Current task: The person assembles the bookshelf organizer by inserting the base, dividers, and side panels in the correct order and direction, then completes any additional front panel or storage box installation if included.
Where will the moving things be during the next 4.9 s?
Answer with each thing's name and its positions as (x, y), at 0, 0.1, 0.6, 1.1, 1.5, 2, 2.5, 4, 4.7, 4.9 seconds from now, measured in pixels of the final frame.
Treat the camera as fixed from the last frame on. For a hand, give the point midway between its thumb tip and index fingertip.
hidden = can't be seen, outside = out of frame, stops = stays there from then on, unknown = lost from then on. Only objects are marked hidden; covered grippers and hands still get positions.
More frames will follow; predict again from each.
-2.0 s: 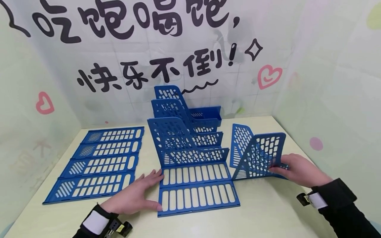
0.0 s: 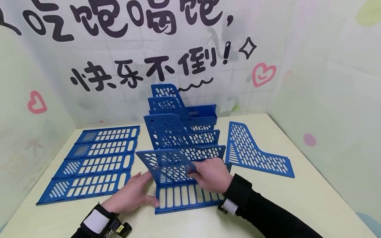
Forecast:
blue L-shaped perforated divider: (177, 169) (176, 167) (174, 164) (175, 157) stops
blue L-shaped perforated divider: (251, 153) (251, 153) (251, 153) (251, 153) (251, 153) (255, 149) (270, 145) (256, 172) (215, 180) (210, 176)
right hand: (185, 174) (185, 174) (185, 171) (186, 163) (229, 143) (257, 165) (269, 160) (254, 180) (224, 186) (219, 185)

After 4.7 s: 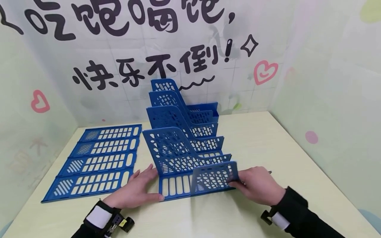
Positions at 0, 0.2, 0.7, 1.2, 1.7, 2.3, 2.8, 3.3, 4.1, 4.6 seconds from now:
blue file rack base with upright dividers: (188, 141) (188, 141) (188, 141) (188, 141) (188, 141) (188, 141) (187, 146) (198, 146) (226, 137) (236, 137)
blue L-shaped perforated divider: (180, 156) (180, 156) (180, 156) (180, 156) (180, 156) (180, 156) (177, 157) (180, 165) (207, 168) (218, 168)
blue L-shaped perforated divider: (217, 178) (211, 174) (189, 185) (179, 179) (179, 180) (183, 184) (184, 184) (182, 193) (216, 199) (227, 199)
left hand: (160, 182) (159, 182) (161, 184) (159, 185) (159, 186) (141, 159) (147, 142) (137, 151) (124, 162) (111, 175)
right hand: (226, 185) (221, 183) (207, 189) (194, 188) (193, 187) (231, 159) (219, 168) (234, 165) (270, 150) (281, 149)

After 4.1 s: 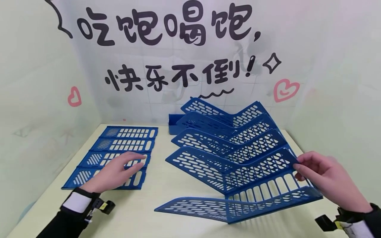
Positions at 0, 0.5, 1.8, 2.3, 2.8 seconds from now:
blue file rack base with upright dividers: (244, 147) (254, 148) (281, 151) stops
blue L-shaped perforated divider: (225, 173) (235, 176) (272, 191) (267, 193) (267, 193)
blue L-shaped perforated divider: (229, 210) (241, 211) (289, 228) (285, 230) (285, 230)
blue four-section slotted back panel: (118, 152) (120, 155) (175, 187) (174, 188) hidden
left hand: (141, 160) (126, 172) (175, 219) (171, 174) unknown
right hand: (290, 165) (302, 165) (317, 157) (316, 128) unknown

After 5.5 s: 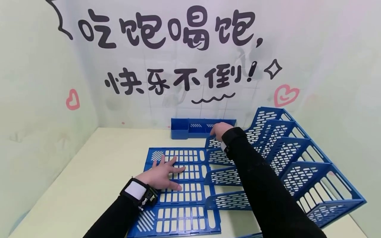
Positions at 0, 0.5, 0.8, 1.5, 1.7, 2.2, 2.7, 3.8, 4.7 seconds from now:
blue file rack base with upright dividers: (293, 151) (283, 151) (281, 149) (293, 146) (288, 145) (286, 145) (284, 145) stops
blue L-shaped perforated divider: (292, 185) (283, 182) (282, 179) (290, 184) (286, 183) (261, 200) (256, 206) (256, 200) (280, 179)
blue L-shaped perforated divider: (317, 218) (312, 217) (310, 206) (316, 212) (306, 212) (288, 231) (284, 232) (282, 232) (287, 236)
right hand: (209, 136) (193, 135) (198, 157) (208, 152) (202, 150) (203, 166) (222, 188) (212, 168) (210, 168)

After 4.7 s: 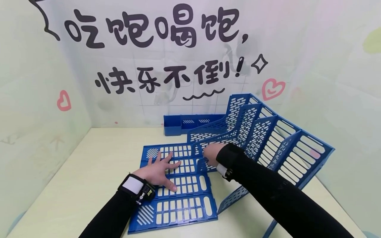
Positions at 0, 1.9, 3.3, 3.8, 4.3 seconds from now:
blue L-shaped perforated divider: (268, 169) (267, 167) (262, 163) (261, 166) (261, 167)
blue L-shaped perforated divider: (275, 221) (257, 220) (280, 190) (285, 180) (279, 188)
left hand: (175, 175) (175, 174) (172, 191) (172, 190) unknown
right hand: (202, 162) (222, 202) (205, 180) unknown

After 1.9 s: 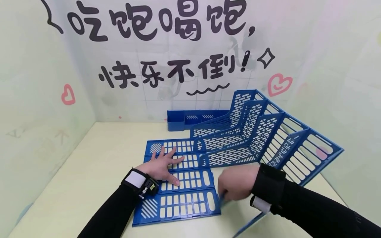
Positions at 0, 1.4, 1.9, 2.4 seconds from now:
blue L-shaped perforated divider: (259, 218) (283, 189) (290, 179) (283, 187)
left hand: (178, 169) (174, 186) (174, 185) unknown
right hand: (223, 200) (207, 177) unknown

